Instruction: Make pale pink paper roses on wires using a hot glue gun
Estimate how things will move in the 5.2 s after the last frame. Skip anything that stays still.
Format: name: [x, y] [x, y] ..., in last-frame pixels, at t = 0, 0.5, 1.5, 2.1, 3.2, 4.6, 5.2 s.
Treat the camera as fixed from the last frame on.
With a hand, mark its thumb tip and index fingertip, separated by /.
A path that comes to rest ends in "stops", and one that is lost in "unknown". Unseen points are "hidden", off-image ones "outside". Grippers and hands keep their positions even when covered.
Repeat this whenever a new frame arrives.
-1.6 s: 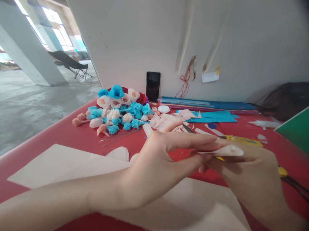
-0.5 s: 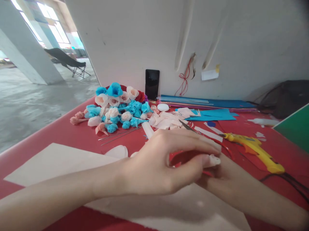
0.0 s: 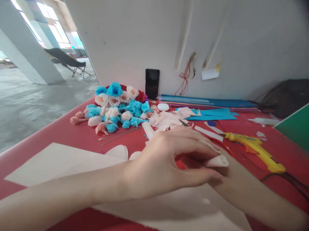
pale pink paper rose on wire: [217, 162] [211, 146] [195, 133] [191, 134] [205, 135] [208, 137] [213, 137]
left hand: [226, 177]/[225, 165] [212, 150]/[218, 151] [187, 138]/[192, 104] [194, 140]/[190, 109] [211, 149]/[212, 153] [207, 149]/[228, 158] [210, 149]/[220, 164]

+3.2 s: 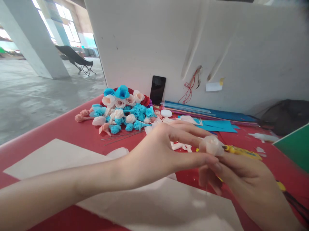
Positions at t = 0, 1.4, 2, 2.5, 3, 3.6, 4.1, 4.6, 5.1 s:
pale pink paper rose on wire: [212, 147] [217, 150] [221, 150] [224, 151] [222, 150] [223, 151] [222, 153] [212, 160] [193, 169]
left hand: [218, 162]/[219, 166] [215, 162]/[236, 172] [218, 162]/[227, 177] [219, 158]/[220, 184] [218, 160]/[220, 180] [217, 161]/[229, 187] [220, 164]/[233, 184] [209, 175]/[211, 169] [189, 178]/[197, 174]

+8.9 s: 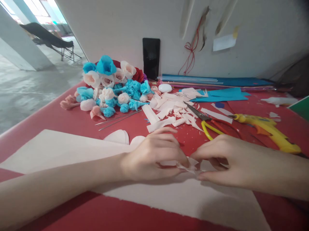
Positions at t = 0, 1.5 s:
right hand: [200, 175]/[202, 175] [197, 171]/[204, 187]

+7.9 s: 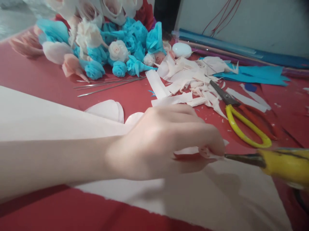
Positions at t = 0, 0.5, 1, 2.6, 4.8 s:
pale pink paper rose on wire: [205, 152] [205, 145] [203, 147] [207, 151] [215, 146]
left hand: [211, 153]/[214, 165] [205, 148]/[210, 149] [212, 155]/[214, 152] [212, 157]/[213, 156] [213, 153]/[220, 154]

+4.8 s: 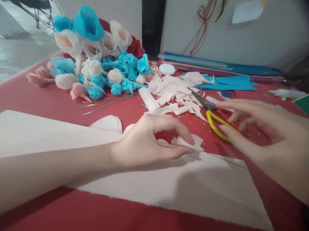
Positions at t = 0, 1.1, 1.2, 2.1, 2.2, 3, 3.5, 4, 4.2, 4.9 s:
pale pink paper rose on wire: [190, 144] [190, 145] [191, 143] [198, 132] [199, 134] [204, 136] [206, 137] [203, 141] [203, 141] [200, 143]
left hand: [190, 150]/[193, 149] [194, 151]/[194, 147] [194, 151]/[194, 147] [205, 152]/[208, 149] [204, 151]/[212, 152] [208, 150]/[222, 158] [211, 156]/[225, 163] [204, 159]/[217, 161] [211, 162]/[220, 165] [212, 166]/[217, 164]
right hand: [229, 122]/[225, 104] [202, 146]/[195, 150] [203, 149]/[196, 155] [208, 142]/[188, 140] [207, 142]/[188, 141] [220, 146]/[190, 148] [214, 156]/[205, 173] [211, 155]/[204, 171] [208, 159]/[204, 176] [207, 161]/[204, 179]

